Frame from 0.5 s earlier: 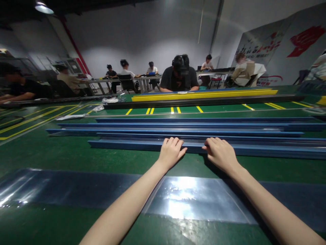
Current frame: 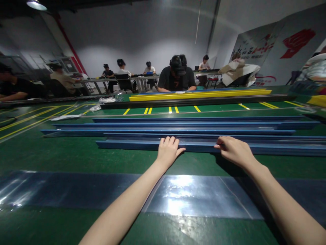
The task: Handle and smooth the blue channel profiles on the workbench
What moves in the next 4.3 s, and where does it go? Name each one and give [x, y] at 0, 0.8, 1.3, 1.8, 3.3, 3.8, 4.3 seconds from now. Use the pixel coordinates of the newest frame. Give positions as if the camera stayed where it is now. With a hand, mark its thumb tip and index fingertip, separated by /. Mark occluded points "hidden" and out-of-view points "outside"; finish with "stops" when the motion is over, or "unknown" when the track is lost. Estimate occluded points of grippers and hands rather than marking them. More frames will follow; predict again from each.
right hand: [216, 145]/[219, 146] [206, 148]/[208, 146] [197, 146]/[200, 147] [207, 145]/[212, 147] [205, 147]/[204, 144] stops

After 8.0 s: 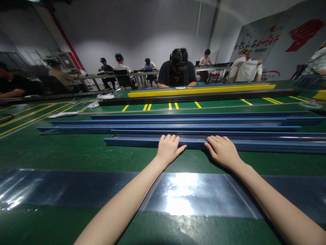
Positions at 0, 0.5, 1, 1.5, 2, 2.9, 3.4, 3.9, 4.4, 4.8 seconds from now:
left hand: [186, 146]/[178, 143] [186, 146]/[178, 143] [185, 146]/[178, 143] [185, 146]/[178, 142] [186, 146]/[178, 142] [186, 145]/[178, 142] [182, 143]/[175, 142] [165, 130]/[165, 136] [161, 140]/[156, 142] [161, 143]/[156, 141]

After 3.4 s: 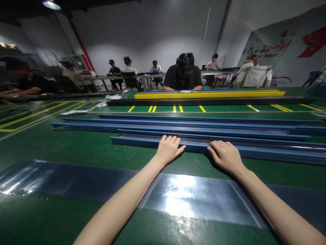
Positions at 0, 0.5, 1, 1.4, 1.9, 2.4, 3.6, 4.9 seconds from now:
long blue channel profile: [214, 148] [215, 147] [215, 148] [212, 147] [208, 146] [208, 147] [201, 152] [194, 150]
left hand: [185, 146]/[178, 144] [169, 132]/[169, 138] [164, 141]/[159, 143] [164, 144]/[159, 143] [164, 143]/[160, 143] [164, 144]/[160, 143] [152, 152]/[152, 148] [133, 150]/[134, 146]
right hand: [208, 148]/[210, 149] [208, 148]/[210, 149] [209, 148]/[209, 149] [208, 148]/[210, 149] [209, 149]/[209, 149] [184, 147]/[183, 145] [168, 149]/[173, 151] [150, 150]/[153, 148]

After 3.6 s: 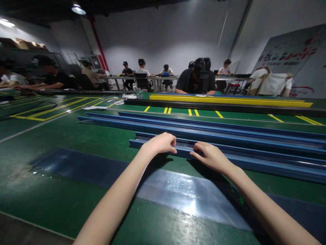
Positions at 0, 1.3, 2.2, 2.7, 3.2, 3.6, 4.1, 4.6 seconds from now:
long blue channel profile: [228, 158] [221, 156] [221, 155] [221, 156] stops
left hand: [175, 153]/[174, 149] [155, 149]/[156, 145] [156, 149]/[155, 146] [157, 149]/[154, 146] [157, 149]/[154, 146] [158, 149]/[151, 146] [158, 149]/[150, 146] [162, 150]/[149, 146]
right hand: [192, 152]/[195, 154] [173, 150]/[174, 149] stops

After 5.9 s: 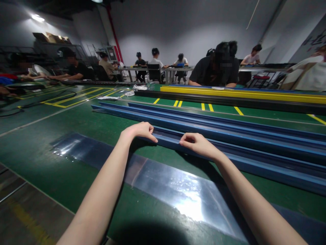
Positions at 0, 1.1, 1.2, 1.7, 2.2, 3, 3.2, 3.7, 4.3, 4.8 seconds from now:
left hand: [157, 143]/[147, 135] [157, 142]/[146, 136] [157, 142]/[146, 137] [157, 142]/[146, 137] [158, 143]/[154, 138] [191, 151]/[188, 146] [192, 151]/[189, 146] [187, 149]/[183, 145] [172, 145]/[171, 142] [190, 150]/[188, 146]
right hand: [180, 143]/[181, 146] [180, 143]/[180, 145] [180, 142]/[181, 146] [179, 142]/[180, 145] [180, 143]/[180, 145] [213, 155]/[209, 153] [214, 153]/[210, 155] [209, 152]/[206, 153] [191, 148]/[191, 148] [215, 156]/[213, 153]

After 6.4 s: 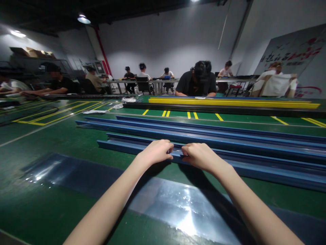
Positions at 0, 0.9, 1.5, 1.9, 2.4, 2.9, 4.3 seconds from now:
long blue channel profile: [209, 161] [208, 161] [202, 158] [200, 158] [197, 158] [195, 156] [193, 153]
left hand: [172, 158]/[170, 154] [178, 158]/[175, 155] [163, 154]/[161, 152] [174, 159]/[173, 154] [173, 155]/[172, 154] [165, 155]/[165, 152] [173, 155]/[171, 141]
right hand: [186, 158]/[186, 157] [202, 160]/[201, 161] [185, 157]/[185, 156] [206, 163]/[205, 159] [204, 157]/[203, 159] [191, 157]/[189, 155] [193, 158]/[192, 138]

